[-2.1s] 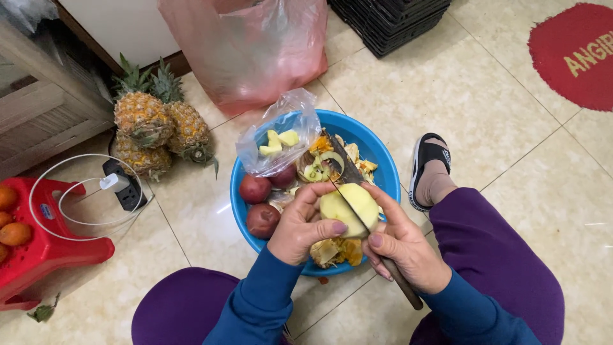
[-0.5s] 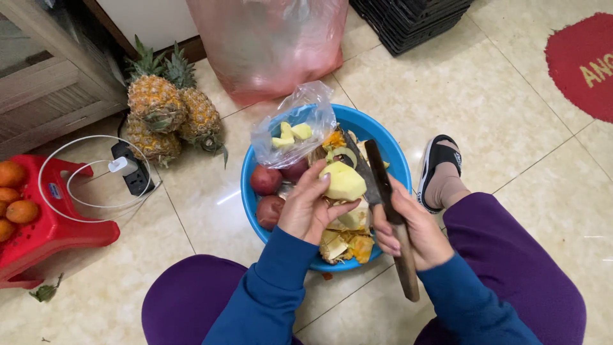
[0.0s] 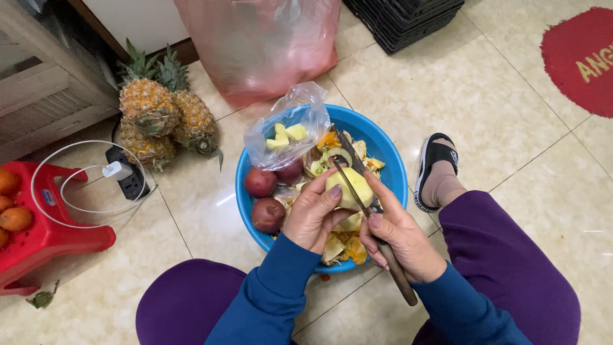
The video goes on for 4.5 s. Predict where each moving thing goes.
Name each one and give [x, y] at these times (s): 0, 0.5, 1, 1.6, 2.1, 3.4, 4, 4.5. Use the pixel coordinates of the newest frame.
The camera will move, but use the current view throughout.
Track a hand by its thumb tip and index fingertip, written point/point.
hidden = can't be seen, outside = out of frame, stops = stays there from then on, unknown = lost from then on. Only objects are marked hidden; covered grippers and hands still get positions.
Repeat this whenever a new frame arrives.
wooden-handled knife with a narrow dark blade: [376, 231] [367, 239] [376, 232] [375, 221] [372, 228] stops
peeled apple piece: [349, 189] [344, 193] [346, 195] [318, 192] [322, 195] [345, 198] [345, 191] [342, 191]
peeled apple piece: hidden hidden hidden [366, 188] [350, 195] stops
left hand: [337, 187]/[338, 168] [352, 199]/[335, 170] [347, 195]/[334, 169] [304, 175]/[326, 169] [310, 178]/[339, 170] [334, 195]/[340, 170] [343, 206]/[339, 166] [345, 203]/[335, 176]
right hand: [372, 216]/[367, 172] [357, 219]/[359, 177] [377, 207]/[364, 170] [369, 196]/[367, 180] [362, 205]/[361, 185] [367, 233]/[358, 192] [360, 230]/[361, 185] [364, 222]/[360, 182]

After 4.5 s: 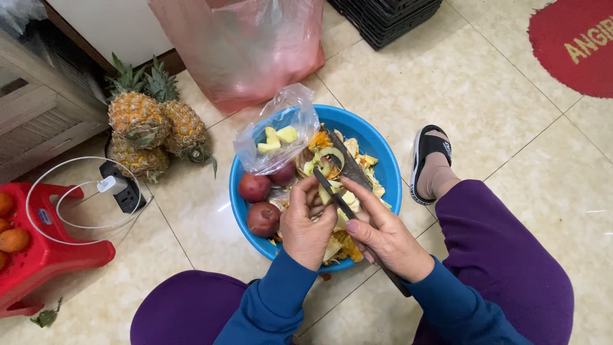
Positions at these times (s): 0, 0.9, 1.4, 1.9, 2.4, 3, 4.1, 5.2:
wooden-handled knife with a narrow dark blade: [362, 228] [386, 228] [386, 210] [387, 207] [400, 209] [433, 195] [373, 226] [363, 216]
peeled apple piece: [328, 193] [336, 197] [284, 147] [268, 141] stops
peeled apple piece: [339, 195] [339, 195] [339, 195] [339, 195] [347, 195] [355, 165] [338, 177] [337, 185]
left hand: [331, 205]/[319, 178] [336, 211]/[327, 181] [286, 153]/[267, 144] [318, 168]/[318, 158] [336, 195]/[337, 192] [353, 167]/[348, 158] [324, 178]/[339, 161] [325, 180]/[341, 168]
right hand: [349, 222]/[344, 182] [371, 193]/[365, 174] [378, 184]/[372, 163] [383, 183]/[374, 159] [398, 185]/[388, 162] [440, 172]/[436, 137] [357, 241]/[350, 185] [361, 229]/[347, 185]

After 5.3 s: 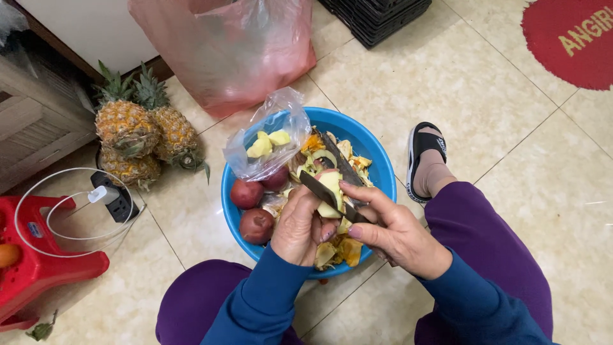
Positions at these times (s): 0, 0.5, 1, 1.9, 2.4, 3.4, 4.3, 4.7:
wooden-handled knife with a narrow dark blade: [356, 218] [353, 214] [360, 213] [357, 221] [356, 224] [379, 224] [396, 211] [397, 206]
peeled apple piece: [329, 193] [328, 197] [324, 200] [321, 202] [322, 204] [269, 137] [273, 144] [273, 144]
left hand: [324, 194]/[329, 169] [322, 198]/[336, 184] [323, 199]/[320, 176] [332, 211]/[319, 185] [333, 210]/[318, 191] [274, 140]/[259, 125] [332, 215]/[333, 209] [332, 222]/[338, 208]
right hand: [351, 229]/[342, 188] [346, 227]/[342, 186] [355, 229]/[353, 174] [347, 236]/[343, 187] [348, 223]/[338, 190] [362, 194]/[361, 165] [386, 190]/[378, 161] [388, 188]/[381, 159]

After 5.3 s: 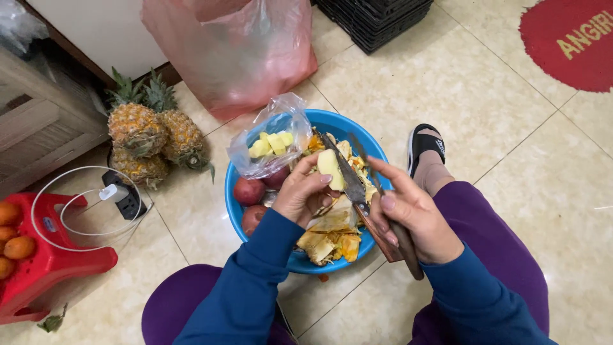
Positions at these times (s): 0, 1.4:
wooden-handled knife with a narrow dark blade: [387, 205] [356, 208]
peeled apple piece: [330, 170] [333, 186]
left hand: [331, 177]/[327, 154] [331, 192]/[333, 168]
right hand: [383, 200]/[370, 160] [349, 224]/[339, 183]

